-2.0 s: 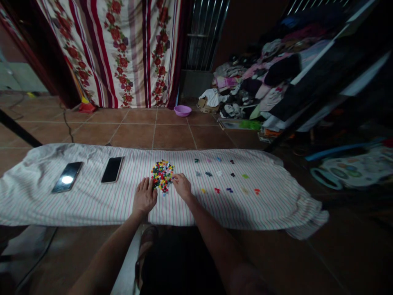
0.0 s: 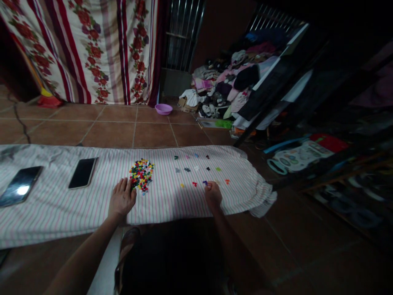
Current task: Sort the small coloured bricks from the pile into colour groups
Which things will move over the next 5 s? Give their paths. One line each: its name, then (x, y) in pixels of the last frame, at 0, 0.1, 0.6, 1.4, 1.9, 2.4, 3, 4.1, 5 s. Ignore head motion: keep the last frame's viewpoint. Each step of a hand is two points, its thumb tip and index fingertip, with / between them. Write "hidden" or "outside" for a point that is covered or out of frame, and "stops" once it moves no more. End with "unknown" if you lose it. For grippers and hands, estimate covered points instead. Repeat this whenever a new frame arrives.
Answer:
small white brick: hidden hidden hidden hidden hidden (152, 168) (153, 170) (198, 166) (198, 167)
right hand: (209, 187)/(207, 184) (208, 187)/(206, 184) (205, 184)/(203, 182) (157, 173)/(152, 169) (154, 171)/(150, 169) (154, 173)/(152, 171) (154, 171)/(153, 171) (200, 168)/(198, 164) (199, 170)/(197, 168)

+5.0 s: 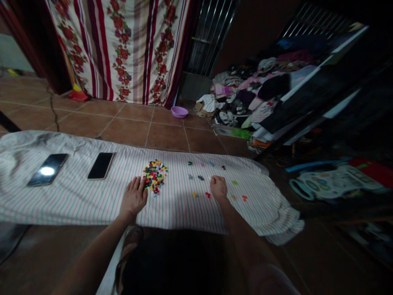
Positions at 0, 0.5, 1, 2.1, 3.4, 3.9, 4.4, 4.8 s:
small pink brick: hidden hidden hidden hidden (166, 173) (166, 175) (170, 172) (189, 165)
right hand: (213, 181)/(211, 178) (210, 176)/(207, 173) (178, 170)/(173, 168) (168, 175)/(166, 174) (168, 177)/(166, 174) (167, 177)/(166, 175) (171, 172)/(169, 171) (191, 166)/(189, 164)

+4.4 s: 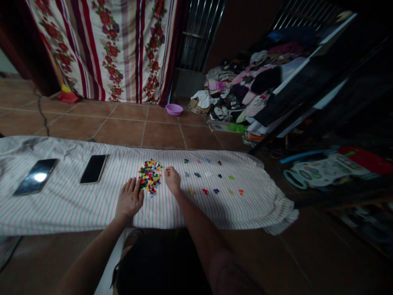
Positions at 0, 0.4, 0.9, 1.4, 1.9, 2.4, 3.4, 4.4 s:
small pink brick: (166, 170) (186, 162) (192, 159) hidden hidden hidden hidden hidden
small green brick: hidden hidden hidden hidden hidden hidden (154, 179) (169, 171)
right hand: (167, 171)/(166, 170) (187, 163)/(185, 162) (190, 163)/(189, 161) (189, 162)/(187, 163) (161, 172)/(158, 172) (161, 178)/(158, 177) (156, 181)/(154, 180) (170, 172)/(168, 169)

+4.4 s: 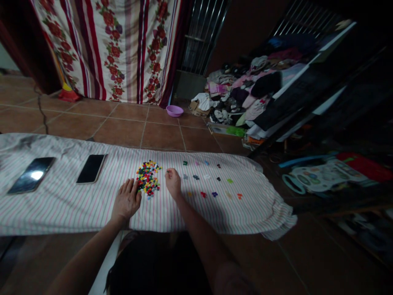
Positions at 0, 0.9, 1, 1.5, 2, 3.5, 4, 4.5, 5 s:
small green brick: (167, 172) (186, 163) (186, 162) hidden hidden hidden hidden hidden hidden
small orange brick: hidden hidden hidden hidden (155, 177) (169, 197) (236, 199) stops
right hand: (168, 173)/(167, 171) (188, 166)/(185, 165) (188, 166)/(184, 165) (166, 170)/(162, 169) (160, 180)/(154, 177) (170, 201)/(168, 198) (236, 202)/(234, 200) (243, 202)/(241, 200) (241, 204)/(238, 200)

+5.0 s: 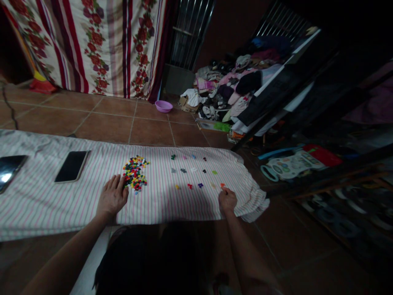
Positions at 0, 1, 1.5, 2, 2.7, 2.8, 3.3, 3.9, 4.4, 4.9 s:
small red brick: hidden (146, 183) (146, 182) (150, 181) (161, 178) (173, 177) (190, 187) (192, 187) hidden hidden
right hand: (224, 192)/(221, 189) (153, 186)/(148, 184) (148, 184)/(144, 183) (151, 184)/(148, 182) (162, 181)/(159, 178) (175, 180)/(171, 177) (192, 190)/(190, 188) (193, 190)/(191, 188) (167, 189)/(164, 187) (146, 187)/(143, 185)

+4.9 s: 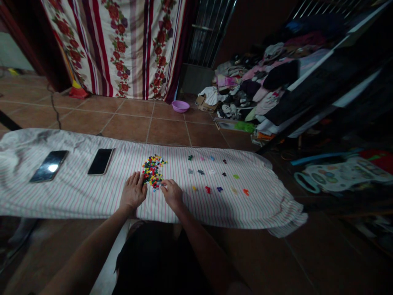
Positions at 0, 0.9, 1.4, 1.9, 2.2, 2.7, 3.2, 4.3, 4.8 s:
small grey brick: (161, 183) (169, 180) (171, 180) (196, 172) (206, 171) (203, 170) (203, 170) hidden hidden
right hand: (163, 186)/(161, 184) (172, 182)/(168, 180) (174, 179)/(170, 179) (196, 173)/(194, 171) (209, 174)/(206, 171) (207, 174)/(202, 170) (208, 174)/(203, 170) (165, 185)/(161, 183) (168, 180)/(166, 179)

